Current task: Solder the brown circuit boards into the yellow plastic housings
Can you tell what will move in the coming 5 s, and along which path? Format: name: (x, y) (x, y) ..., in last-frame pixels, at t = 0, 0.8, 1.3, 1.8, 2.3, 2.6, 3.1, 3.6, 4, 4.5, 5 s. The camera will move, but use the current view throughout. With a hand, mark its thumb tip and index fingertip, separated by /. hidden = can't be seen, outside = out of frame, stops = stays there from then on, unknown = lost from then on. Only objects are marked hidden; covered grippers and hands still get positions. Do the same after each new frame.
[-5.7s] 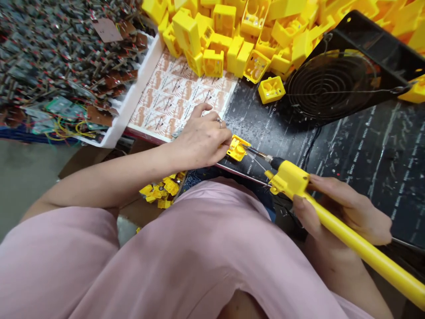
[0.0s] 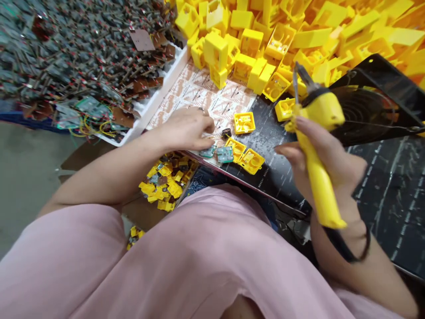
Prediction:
yellow soldering gun: (317, 151) (311, 154) (267, 143) (262, 137) (414, 201) (329, 206) (302, 202) (323, 209) (330, 204) (330, 199) (306, 196)
yellow plastic housing: (244, 123) (244, 123) (249, 145) (245, 142) (247, 145) stops
green and brown circuit board: hidden hidden (215, 129) (215, 133) (226, 141) (226, 143) (224, 144) (222, 145) (220, 145) hidden hidden
left hand: (209, 136)/(206, 132) (230, 135)/(232, 136) (231, 119)/(226, 121) (225, 135)/(227, 137) (231, 142)/(232, 144) (231, 143)/(230, 143) (233, 143)/(230, 144) (232, 144)/(230, 144) (230, 137)/(232, 137) (237, 133)/(235, 133) (235, 135)/(232, 139)
right hand: (273, 146)/(273, 124) (270, 163)/(277, 147) (249, 146)/(250, 135) (239, 150)/(243, 132) outside (297, 184)/(319, 165) (274, 188)/(286, 193) (292, 187)/(299, 193) (297, 182)/(331, 165) (301, 180)/(337, 162) (278, 182)/(292, 186)

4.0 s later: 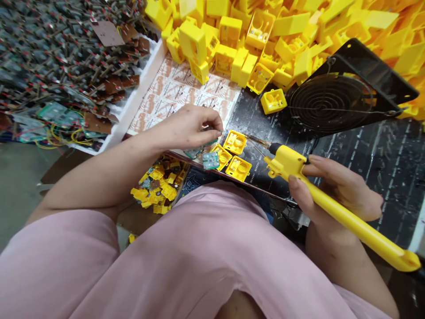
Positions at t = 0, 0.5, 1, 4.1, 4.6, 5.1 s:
yellow soldering gun: (317, 195) (318, 189) (295, 189) (319, 201) (327, 191) (328, 182)
left hand: (217, 136)/(220, 135) (224, 130)/(223, 130) (223, 132)/(221, 136) unknown
right hand: (287, 175)/(317, 157) (291, 172)/(322, 153) (268, 177)/(281, 180) (302, 181)/(317, 172) (308, 171)/(329, 163) (306, 182)/(310, 155)

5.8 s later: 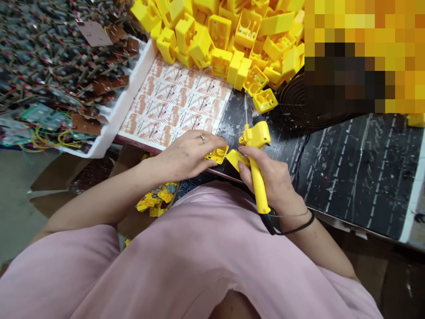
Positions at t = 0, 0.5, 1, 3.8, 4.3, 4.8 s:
yellow soldering gun: (256, 161) (261, 137) (262, 125) (305, 179) (334, 164) (322, 188)
yellow plastic housing: (218, 153) (219, 150) (217, 145) (227, 150) stops
yellow plastic housing: (236, 159) (242, 154) (246, 139) (248, 155) stops
left hand: (216, 161)/(226, 146) (215, 154)/(226, 140) (212, 152)/(223, 134) (194, 133)/(187, 132) (198, 140)/(201, 141) (212, 144)/(211, 149)
right hand: (242, 162)/(240, 149) (244, 139)/(246, 125) (239, 150)/(246, 133) (279, 170)/(307, 146) (371, 159)/(321, 139) (311, 176)/(332, 155)

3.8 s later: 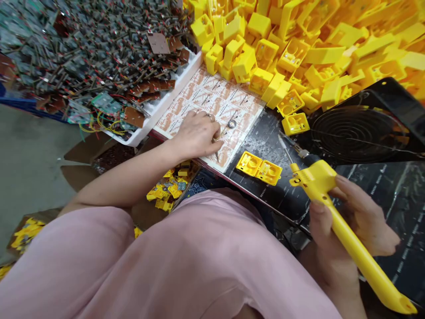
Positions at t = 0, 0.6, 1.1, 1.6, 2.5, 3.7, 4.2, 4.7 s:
yellow soldering gun: (332, 213) (365, 204) (350, 226) (327, 227) (329, 236) (342, 232) hidden hidden
left hand: (219, 140)/(212, 137) (226, 149)/(227, 149) (237, 155)/(234, 158) (238, 158)/(233, 160) (238, 158)/(231, 158) (239, 159)/(233, 159) (234, 155)/(230, 157) (239, 153)/(238, 157)
right hand: (302, 195)/(341, 180) (412, 209)/(354, 174) (339, 211)/(368, 196) (298, 211)/(317, 195) (304, 222)/(304, 225) (307, 211)/(331, 205) unknown

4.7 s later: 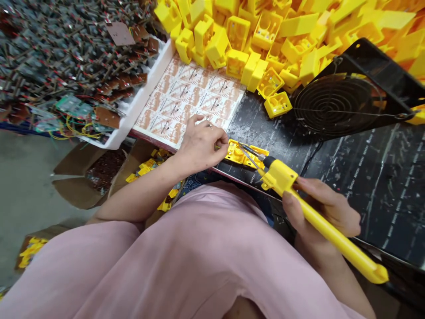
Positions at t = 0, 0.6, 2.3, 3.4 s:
yellow soldering gun: hidden (282, 205) (308, 188) (272, 152)
bunch of brown circuit boards: hidden hidden outside (209, 114)
left hand: (223, 143)/(223, 147) (224, 142)/(224, 146) outside (192, 123)/(196, 113)

